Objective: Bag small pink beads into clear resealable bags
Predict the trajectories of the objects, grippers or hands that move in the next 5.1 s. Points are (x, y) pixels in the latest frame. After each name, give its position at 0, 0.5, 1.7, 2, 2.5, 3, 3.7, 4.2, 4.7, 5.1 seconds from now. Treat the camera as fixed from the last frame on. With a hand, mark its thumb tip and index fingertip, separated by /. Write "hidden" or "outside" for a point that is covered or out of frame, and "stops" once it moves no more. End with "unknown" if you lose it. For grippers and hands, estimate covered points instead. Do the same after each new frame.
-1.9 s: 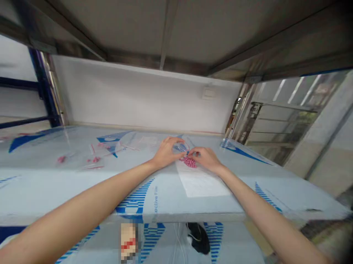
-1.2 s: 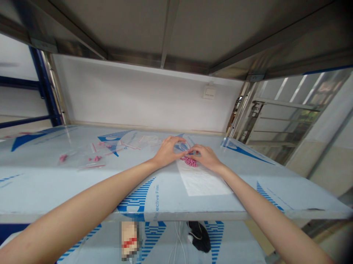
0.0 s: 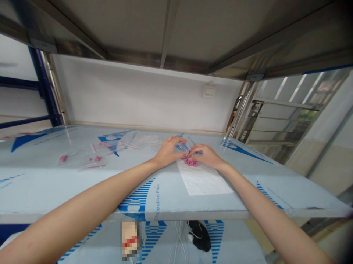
left hand: (187, 153)/(188, 143) (188, 153)/(188, 144) (194, 160)/(190, 148) (193, 162)/(190, 143) (191, 158)/(190, 145) (189, 155)/(187, 144) (193, 160)/(192, 148) (188, 154)/(187, 144) (188, 154)/(187, 144) (191, 158)/(190, 146)
right hand: (189, 158)/(188, 158) (188, 159)/(188, 160) (190, 149)/(186, 148) (190, 149)/(185, 152) (192, 148)/(190, 150) (194, 164)/(193, 161) (192, 150)/(191, 151) (193, 152)/(192, 151) (188, 165)/(188, 163) (191, 148)/(190, 148)

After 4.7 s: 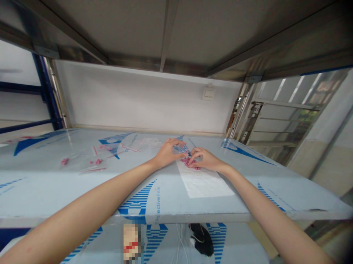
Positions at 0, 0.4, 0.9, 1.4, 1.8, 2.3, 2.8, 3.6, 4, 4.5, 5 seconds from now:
left hand: (188, 156)/(187, 146) (191, 160)/(190, 148) (189, 158)/(188, 147) (186, 154)/(185, 143) (187, 154)/(185, 144) (193, 161)/(192, 150) (190, 158)/(189, 149) (187, 156)/(186, 146) (187, 157)/(186, 147) (192, 162)/(192, 152) (192, 160)/(189, 143)
right hand: (188, 167)/(188, 165) (191, 150)/(190, 150) (193, 148)/(192, 148) (191, 167)/(191, 164) (191, 167)/(190, 166) (192, 153)/(191, 152) (193, 152)/(193, 152) (189, 164)/(189, 163) (190, 158)/(190, 158) (190, 153)/(190, 155) (189, 156)/(189, 155)

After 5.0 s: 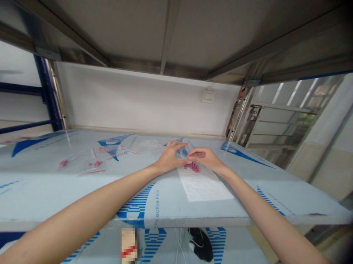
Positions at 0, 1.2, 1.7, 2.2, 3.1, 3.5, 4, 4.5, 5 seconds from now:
clear resealable bag: (182, 154) (177, 160) (179, 163) (180, 163) (180, 163) (180, 162) (182, 166) stops
left hand: (191, 163)/(189, 145) (182, 148)/(181, 149) (185, 151)/(185, 152) (187, 154)/(187, 156) (183, 149)/(183, 152) (183, 148)/(182, 152) (185, 152)/(184, 153) (188, 155)/(187, 156) (187, 152)/(185, 155)

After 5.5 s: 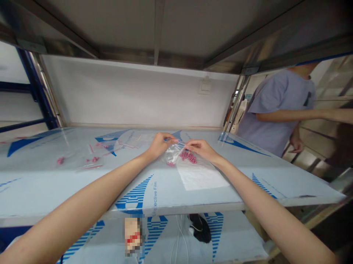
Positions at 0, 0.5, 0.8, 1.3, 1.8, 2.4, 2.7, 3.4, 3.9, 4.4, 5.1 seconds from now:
clear resealable bag: (175, 154) (107, 147) (101, 148) stops
clear resealable bag: hidden hidden hidden (146, 139) (184, 152) (186, 140) (184, 140) (182, 151) (182, 154) (182, 151) (183, 149)
left hand: (178, 140)/(176, 142) (119, 129)/(122, 120) (139, 132)/(134, 129) (147, 135)/(148, 137) (188, 146)/(187, 142) (185, 150)/(187, 150) (183, 146)/(181, 151) (188, 149)/(178, 155) (184, 147)/(183, 154) (180, 150)/(180, 152) (182, 151)/(179, 156)
right hand: (185, 147)/(184, 150) (188, 146)/(185, 145) (188, 145)/(184, 147) (187, 147)/(184, 149) (188, 146)/(188, 149) (191, 139)/(190, 141) (191, 138)/(190, 131) (181, 156)/(181, 154) (183, 150)/(182, 153) stops

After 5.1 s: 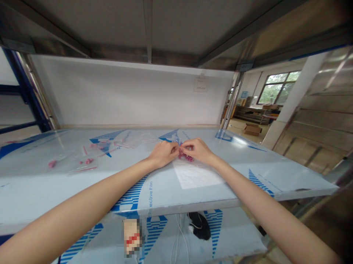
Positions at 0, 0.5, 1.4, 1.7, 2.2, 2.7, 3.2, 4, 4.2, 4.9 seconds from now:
clear resealable bag: (180, 147) (181, 144) (182, 148) (182, 147) (178, 139) (174, 142) (176, 145) (173, 140) stops
left hand: (178, 150)/(176, 155) (177, 147)/(174, 152) (184, 157)/(188, 140) (185, 158)/(188, 139) (181, 148)/(178, 131) (182, 151)/(178, 137) (185, 153)/(182, 140) (178, 144)/(176, 136) stops
right hand: (182, 149)/(180, 153) (182, 148)/(180, 149) (185, 149)/(185, 153) (182, 148)/(184, 154) (185, 142)/(183, 145) (179, 159)/(179, 157) (182, 142)/(181, 142) (179, 156)/(179, 155) (178, 154)/(178, 154) (183, 142)/(183, 143)

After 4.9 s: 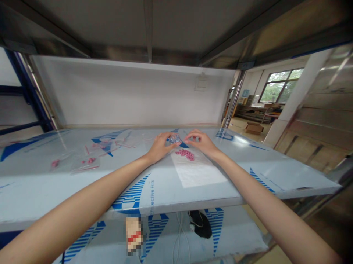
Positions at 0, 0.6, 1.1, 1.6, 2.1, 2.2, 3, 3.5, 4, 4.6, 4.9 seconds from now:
left hand: (180, 144)/(178, 136) (180, 144)/(178, 137) (183, 147)/(181, 139) (179, 141)/(177, 134) (185, 151)/(183, 142) (183, 149)/(182, 141) (180, 145)/(177, 138) (180, 144)/(178, 138) (180, 143)/(178, 138) (183, 146)/(181, 139) (177, 141)/(174, 135)
right hand: (184, 141)/(184, 142) (182, 144)/(183, 144) (185, 139)/(183, 139) (185, 150)/(186, 151) (181, 144)/(181, 145) (185, 139)/(183, 139) (183, 135)/(182, 135) (186, 135)/(183, 136) (189, 150)/(188, 150) (183, 136)/(180, 137) (178, 151)/(178, 150)

